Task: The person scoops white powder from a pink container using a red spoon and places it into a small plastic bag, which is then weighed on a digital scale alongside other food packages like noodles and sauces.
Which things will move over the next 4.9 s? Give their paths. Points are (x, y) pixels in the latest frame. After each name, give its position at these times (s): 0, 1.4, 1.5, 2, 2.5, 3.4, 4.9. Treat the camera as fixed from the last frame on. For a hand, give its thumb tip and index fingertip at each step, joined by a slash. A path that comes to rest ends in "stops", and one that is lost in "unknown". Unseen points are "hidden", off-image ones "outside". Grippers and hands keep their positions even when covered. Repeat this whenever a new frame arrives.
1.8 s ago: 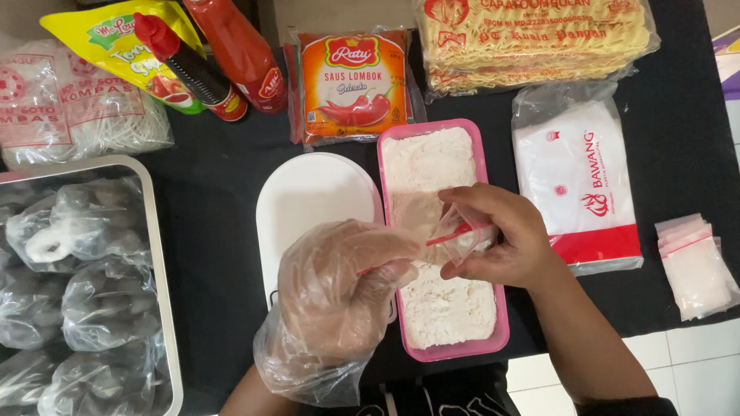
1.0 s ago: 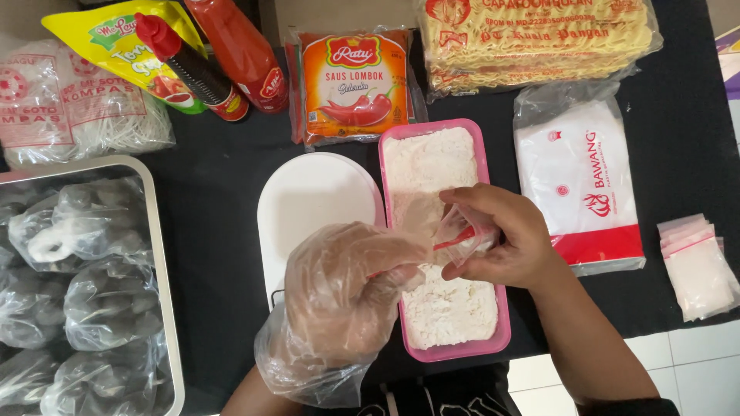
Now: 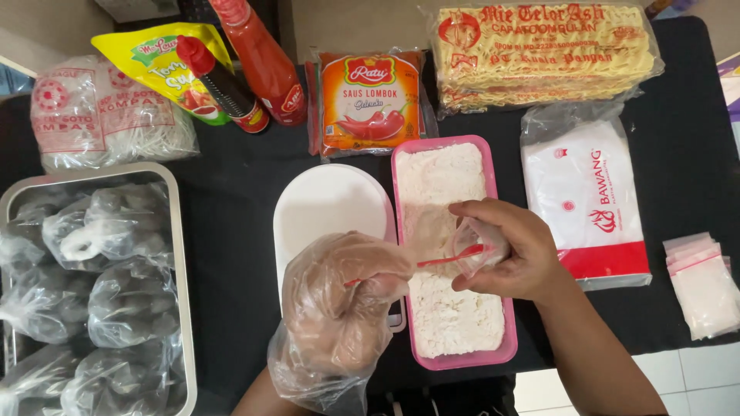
red plastic spoon: (423, 263) (376, 236) (375, 232) (396, 225) (379, 209) (363, 234) (409, 270)
small clear plastic bag: (480, 245) (528, 225) (531, 226) (513, 215) (498, 223) (475, 243) (477, 250)
left hand: (387, 276)/(404, 263) (347, 240)/(360, 228) (348, 234)/(356, 222) (368, 222)/(385, 218) (339, 187)/(355, 202) (302, 206)/(328, 217) (365, 270)/(393, 267)
right hand: (456, 293)/(460, 210) (512, 257)/(516, 188) (515, 260)/(522, 186) (494, 235)/(498, 182) (479, 246)/(487, 191) (447, 270)/(452, 211) (460, 281)/(461, 222)

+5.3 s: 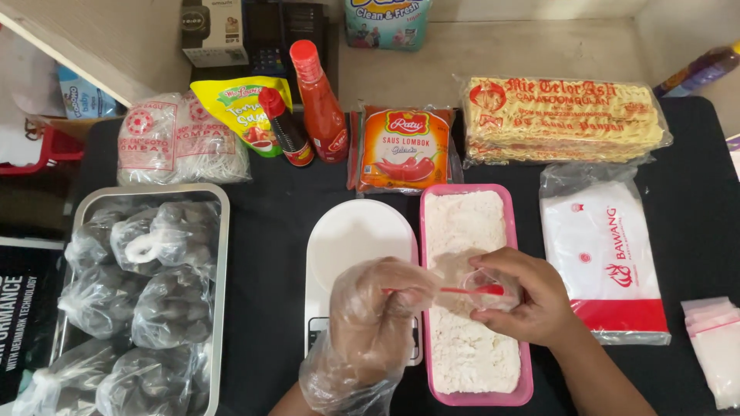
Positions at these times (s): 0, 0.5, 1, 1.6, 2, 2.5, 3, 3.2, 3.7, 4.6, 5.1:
red plastic spoon: (446, 290) (446, 282) (457, 292) (459, 293) (485, 304) (460, 289) (476, 294) (470, 293) (474, 291) (468, 290) (466, 286)
left hand: (416, 286)/(431, 283) (412, 269)/(421, 283) (421, 289)/(441, 298) (429, 304)/(440, 299) (471, 341)/(475, 315) (412, 287)/(429, 298) (443, 292)/(450, 301) (431, 295)/(436, 303) (441, 288)/(450, 292) (433, 286)/(448, 288) (427, 286)/(442, 288)

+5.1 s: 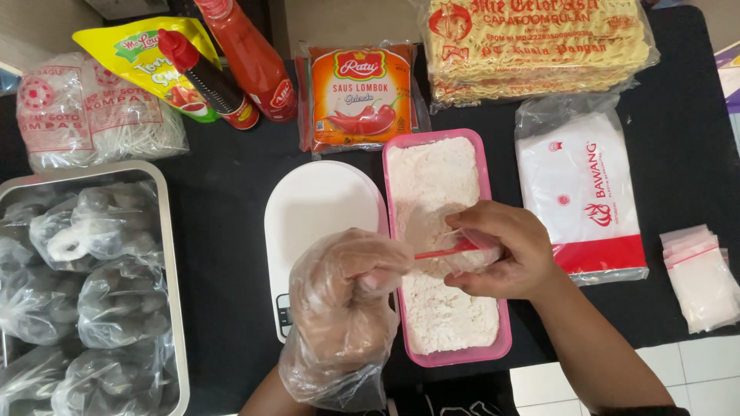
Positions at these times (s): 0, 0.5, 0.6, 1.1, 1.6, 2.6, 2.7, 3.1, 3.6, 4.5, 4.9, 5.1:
red plastic spoon: (425, 255) (433, 253) (425, 252) (391, 253) (387, 227) (381, 227) (376, 228) (352, 231) (395, 236) (428, 259) (426, 249) (426, 246)
small clear plastic bag: (472, 251) (472, 251) (470, 250) (477, 245) (504, 217) (498, 228) (496, 230) (475, 237) (470, 246) (477, 244) stops
left hand: (379, 261)/(399, 260) (396, 266)/(416, 259) (384, 260)/(407, 258) (320, 270)/(349, 260) (350, 194)/(371, 210) (339, 188)/(363, 202) (324, 190)/(353, 203) (290, 178)/(327, 210) (346, 222)/(372, 224) (379, 271)/(408, 268) (387, 270)/(408, 258) (384, 267)/(410, 255)
right hand: (446, 285)/(458, 220) (447, 286)/(458, 220) (447, 286)/(458, 220) (463, 275)/(466, 215) (495, 250)/(482, 176) (492, 260)/(474, 202) (488, 262)/(472, 202) (460, 274)/(459, 205) (449, 281)/(447, 213) (460, 274)/(458, 214) (445, 276)/(458, 216) (450, 262)/(464, 217)

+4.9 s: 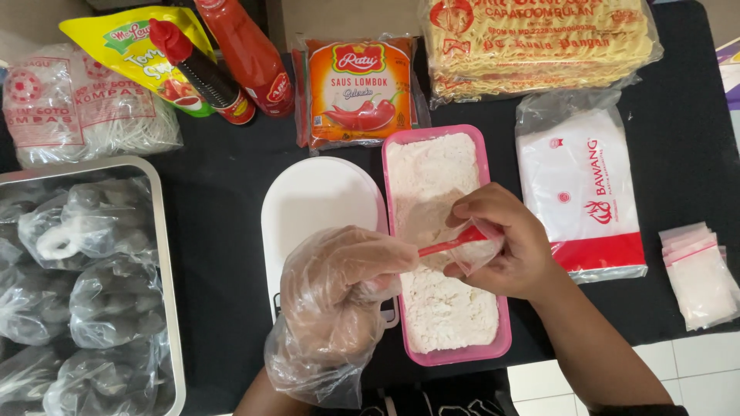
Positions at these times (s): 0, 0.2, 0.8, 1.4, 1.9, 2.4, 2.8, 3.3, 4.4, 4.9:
red plastic spoon: (429, 250) (429, 246) (423, 263) (439, 255) (438, 260) (428, 260) (436, 258) (374, 218) (363, 186) (381, 186)
small clear plastic bag: (476, 245) (479, 240) (476, 242) (470, 244) (464, 249) (468, 248) (470, 245) (507, 225) (516, 236) (501, 234)
left hand: (389, 271)/(411, 258) (386, 268)/(412, 255) (368, 301)/(391, 280) (387, 302)/(417, 277) (404, 267)/(421, 261) (392, 283)/(406, 267) (394, 297)/(413, 281) (336, 227)/(351, 219) (325, 188)/(338, 183) (345, 180)/(364, 183)
right hand: (446, 275)/(460, 214) (452, 261)/(466, 215) (439, 258)/(469, 216) (437, 267)/(450, 212) (432, 269)/(446, 217) (434, 269)/(449, 218) (438, 266)/(454, 214) (473, 244)/(497, 191) (486, 256)/(492, 211) (489, 275)/(485, 195)

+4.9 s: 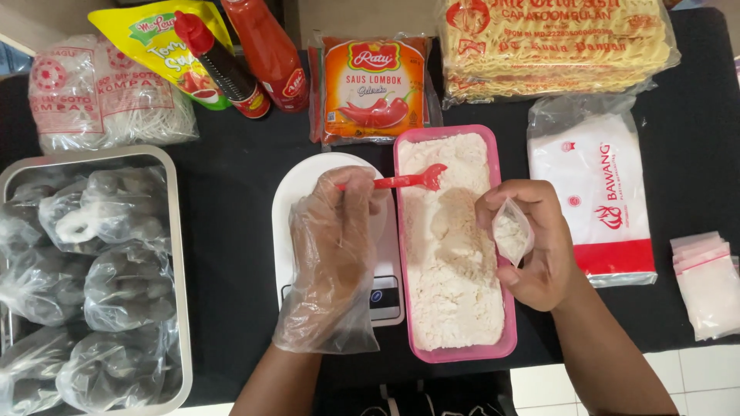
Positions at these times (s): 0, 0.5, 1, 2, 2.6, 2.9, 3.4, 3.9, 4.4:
red plastic spoon: (393, 181) (398, 181) (389, 174) (369, 209) (413, 227) (430, 236) (423, 236) (432, 241) (420, 234)
small clear plastic bag: (511, 232) (502, 229) (502, 228) (484, 236) stops
left hand: (359, 174)/(376, 178) (363, 175)/(384, 174) (354, 167)/(373, 171) (289, 184)/(326, 196) (372, 211)/(395, 216) (392, 226)/(415, 232) (375, 236)/(403, 241) (387, 227)/(413, 247) (367, 237)/(384, 238)
right hand: (498, 273)/(496, 193) (481, 262)/(492, 193) (480, 258)/(493, 191) (458, 265)/(482, 199) (452, 268)/(466, 200) stops

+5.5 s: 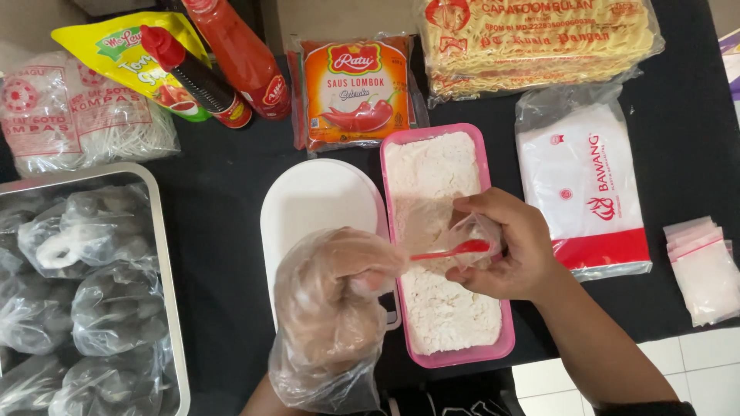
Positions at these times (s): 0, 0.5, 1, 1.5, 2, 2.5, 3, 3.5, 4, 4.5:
red plastic spoon: (421, 257) (424, 259) (435, 262) (431, 255) (431, 249) (419, 253) (358, 208) (370, 202) (340, 205) (376, 231)
small clear plastic bag: (475, 243) (476, 244) (478, 243) (476, 241) (478, 240) (479, 238) (497, 223) (489, 216) (481, 220) (476, 225)
left hand: (374, 256)/(392, 262) (383, 256)/(404, 260) (396, 280)/(418, 275) (392, 272)/(412, 265) (389, 265)/(412, 260) (365, 284)/(395, 267) (314, 207)/(332, 202) (348, 188)/(362, 190) (270, 194)/(303, 193) (313, 235)/(337, 231)
right hand: (450, 279)/(460, 203) (449, 279)/(460, 205) (450, 277)/(459, 204) (449, 277)/(460, 201) (454, 279)/(461, 202) (463, 275)/(466, 200) (478, 257)/(486, 187) (467, 243)/(472, 176) (465, 244)/(474, 179) (453, 249)/(464, 182)

